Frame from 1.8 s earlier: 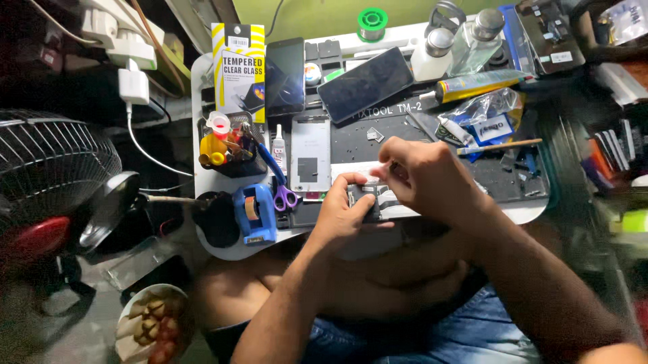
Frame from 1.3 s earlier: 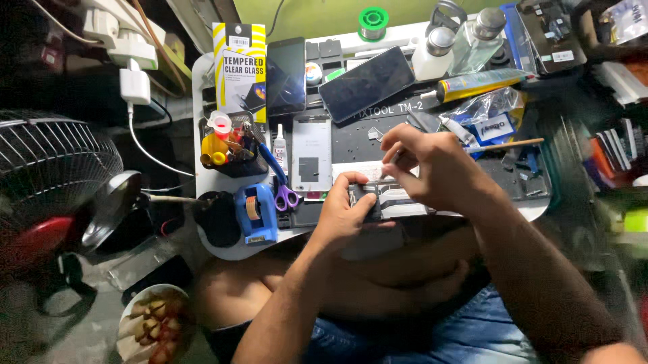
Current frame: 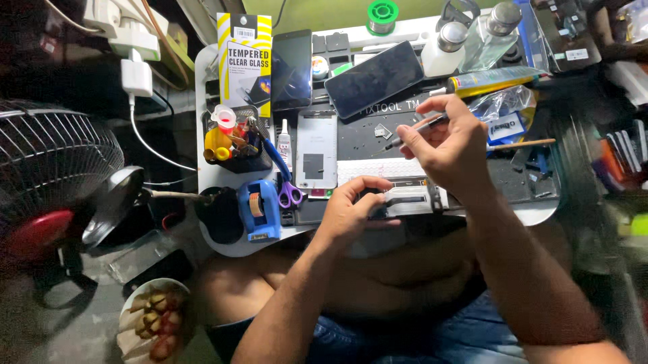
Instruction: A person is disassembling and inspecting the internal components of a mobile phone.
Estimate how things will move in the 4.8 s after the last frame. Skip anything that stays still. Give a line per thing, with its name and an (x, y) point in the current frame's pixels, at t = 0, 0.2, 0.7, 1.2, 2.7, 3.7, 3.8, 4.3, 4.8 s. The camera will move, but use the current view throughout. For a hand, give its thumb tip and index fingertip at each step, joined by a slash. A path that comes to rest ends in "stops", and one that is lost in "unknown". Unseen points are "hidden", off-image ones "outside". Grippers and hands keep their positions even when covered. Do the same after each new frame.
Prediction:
precision screwdriver: (415, 131) (421, 145) (426, 160) (428, 163) (430, 164) (413, 177) (411, 177) (402, 176) (397, 175)
left hand: (386, 197)/(392, 186) (381, 188)/(392, 180) (383, 183)/(388, 179) (385, 185)/(389, 182) (385, 185)/(391, 184) (370, 178)/(377, 180) stops
right hand: (401, 130)/(418, 114) (412, 141)/(431, 124) (411, 160)/(427, 142) (411, 163)/(428, 145) (414, 165)/(429, 147) (399, 181)/(403, 164) (398, 176)/(405, 162) (393, 180)/(390, 169) (390, 186)/(381, 171)

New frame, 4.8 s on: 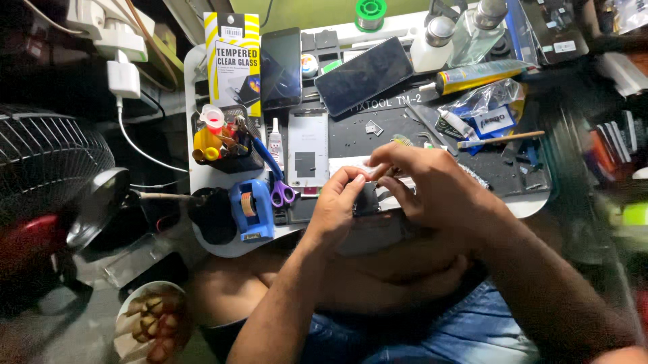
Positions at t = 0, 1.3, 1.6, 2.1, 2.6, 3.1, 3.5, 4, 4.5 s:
precision screwdriver: (384, 170) (386, 169) (403, 154) (399, 155) (399, 155) (399, 155) (397, 154) (395, 151) (402, 156)
left hand: (360, 175)/(366, 175) (365, 173)/(370, 171) (367, 176)/(369, 173) (368, 178)/(370, 175) (369, 180)/(371, 177) (368, 181)/(370, 177) (369, 182)/(371, 179) (368, 182)/(372, 180) (364, 196)/(373, 163)
right hand: (377, 181)/(367, 166) (377, 184)/(376, 160) (394, 151)/(407, 131) (387, 156)/(395, 138) (385, 157)/(392, 137) (386, 157)/(390, 137) (383, 157)/(387, 137) (382, 154)/(386, 131) (386, 159)/(392, 135)

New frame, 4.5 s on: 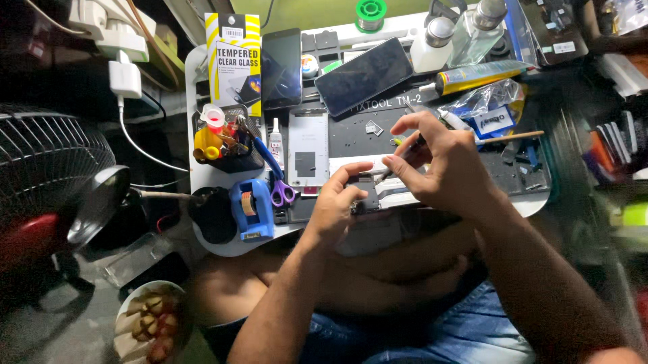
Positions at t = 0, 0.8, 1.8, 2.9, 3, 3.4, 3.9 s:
opened phone with exposed internals: (394, 188) (384, 187) (377, 187) (374, 186) (378, 188) (391, 187) (389, 188)
precision screwdriver: (404, 156) (404, 178) (397, 186) (391, 185) (396, 188) (396, 125) (384, 121)
left hand: (366, 196)/(374, 164) (371, 199)/(370, 161) (367, 202)/(366, 161) (367, 202)/(366, 163) (366, 203)/(364, 163) (362, 197)/(355, 170) (347, 178)/(364, 163)
right hand: (388, 159)/(394, 135) (389, 188)/(390, 161) (386, 195)/(386, 177) (386, 196)/(382, 177) (385, 200)/(378, 174) (380, 132)/(394, 108) (368, 122)/(382, 103)

